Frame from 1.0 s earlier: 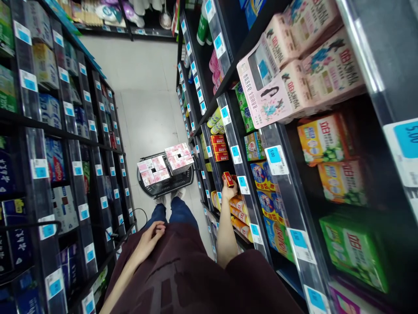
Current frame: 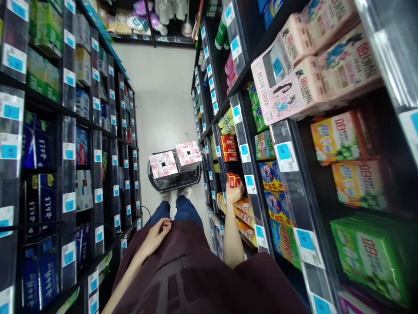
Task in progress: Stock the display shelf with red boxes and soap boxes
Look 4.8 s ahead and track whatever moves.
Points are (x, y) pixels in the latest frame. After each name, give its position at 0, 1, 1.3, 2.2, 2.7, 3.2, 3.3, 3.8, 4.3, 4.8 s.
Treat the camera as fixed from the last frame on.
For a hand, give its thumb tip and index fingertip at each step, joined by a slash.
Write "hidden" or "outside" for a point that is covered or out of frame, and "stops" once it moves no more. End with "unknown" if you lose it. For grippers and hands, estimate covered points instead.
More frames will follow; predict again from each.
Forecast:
red soap box with yellow edges: (231, 181) (147, 258) (148, 281) (157, 292) (162, 282) (188, 286) (196, 284) (195, 282) (194, 287) outside
red soap box with yellow edges: (237, 181) (139, 268) (137, 290) (148, 297) (153, 287) (161, 272) (162, 274) (162, 276) (159, 277) (160, 282)
left hand: (169, 226)/(171, 222) (135, 250)/(150, 252) (137, 261)/(150, 268) (150, 269)/(161, 286) (155, 262)/(164, 278) (158, 260)/(169, 279) (159, 260)/(169, 281) (159, 264)/(170, 283) (155, 266)/(166, 282) (156, 277)/(166, 280)
right hand: (229, 182)/(239, 181) (131, 279)/(152, 257) (134, 306)/(150, 291) (157, 311)/(163, 284) (165, 298)/(171, 278) (194, 300)/(201, 281) (202, 300)/(206, 283) (200, 298)/(205, 279) (201, 304)/(203, 284) outside/(200, 312)

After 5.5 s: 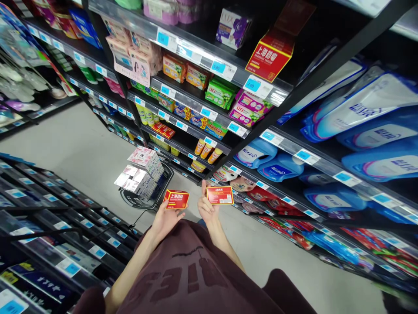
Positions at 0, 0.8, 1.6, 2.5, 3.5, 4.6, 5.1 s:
red soap box with yellow edges: (219, 195) (219, 195) (218, 196) (217, 197) (195, 190) (173, 205) (167, 208)
red soap box with yellow edges: (176, 200) (175, 199) (174, 202) (180, 206) (176, 205) (160, 214) (157, 218)
left hand: (169, 199)/(181, 198) (168, 198)/(179, 197) (171, 204)/(179, 198) (184, 217)/(172, 196) (165, 198)/(183, 200) (159, 209)/(154, 198) (155, 212)/(150, 197)
right hand: (210, 192)/(210, 186) (206, 192)/(209, 184) (204, 196)/(208, 188) (207, 194)/(204, 184) (200, 188)/(200, 185) (171, 211)/(178, 202) (167, 217)/(171, 206)

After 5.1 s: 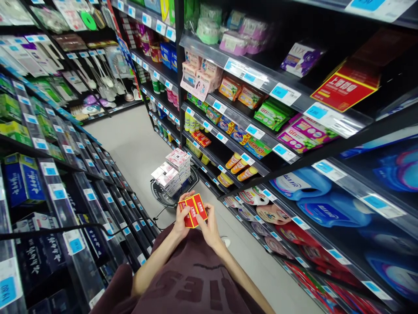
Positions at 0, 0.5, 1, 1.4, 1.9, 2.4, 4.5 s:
red soap box with yellow edges: (199, 208) (195, 210) (203, 206) (201, 201) (202, 203) (200, 207) (218, 214)
red soap box with yellow edges: (189, 213) (186, 210) (196, 214) (196, 208) (197, 208) (195, 210) (211, 213)
left hand: (190, 207)/(187, 193) (185, 197)/(196, 200) (193, 206)/(205, 204) (188, 199)/(200, 199) (191, 200)/(202, 200) (194, 203)/(201, 201) (208, 210)/(219, 204)
right hand: (198, 215)/(202, 207) (196, 227)/(204, 199) (201, 221)/(201, 201) (197, 204)/(198, 196) (200, 207)/(199, 197) (200, 211)/(195, 198) unknown

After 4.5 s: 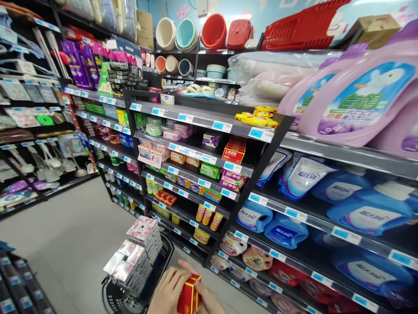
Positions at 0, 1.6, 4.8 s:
red soap box with yellow edges: (193, 294) (188, 285) hidden
red soap box with yellow edges: (185, 297) (177, 287) hidden
left hand: (183, 295)/(191, 278) (177, 283)/(181, 267) unknown

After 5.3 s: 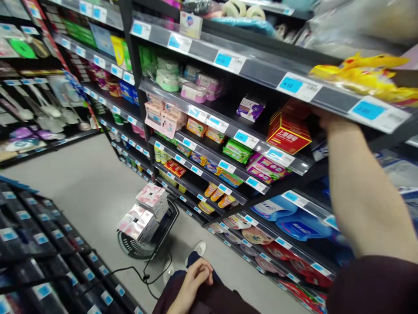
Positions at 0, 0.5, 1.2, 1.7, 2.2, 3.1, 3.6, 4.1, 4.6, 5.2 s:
pink Lux soap box: (157, 191) (157, 191) (157, 191) (157, 191) (157, 191) (157, 191) (153, 192) (156, 186) (145, 232) (156, 268)
left hand: (209, 268)/(212, 272) (202, 298)/(202, 299) (181, 277)/(184, 280) (171, 238)/(175, 243) (167, 237)/(172, 240) (172, 251)/(179, 252) (169, 243)/(177, 246) (168, 242)/(176, 244) (152, 236)/(143, 248) (153, 255)/(150, 263)

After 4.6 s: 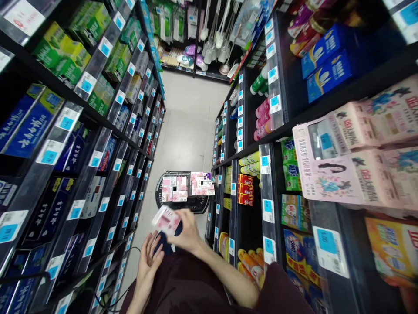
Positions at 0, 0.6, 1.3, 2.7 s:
pink Lux soap box: (166, 220) (144, 259) (149, 260) (129, 295)
pink Lux soap box: (198, 176) (198, 176) (198, 177) outside
left hand: (161, 249)/(152, 234) (149, 252)/(146, 247) (156, 255)/(151, 248) outside/(142, 274)
right hand: (168, 237)/(173, 214) (205, 180)/(201, 166) (205, 180)/(201, 173) outside

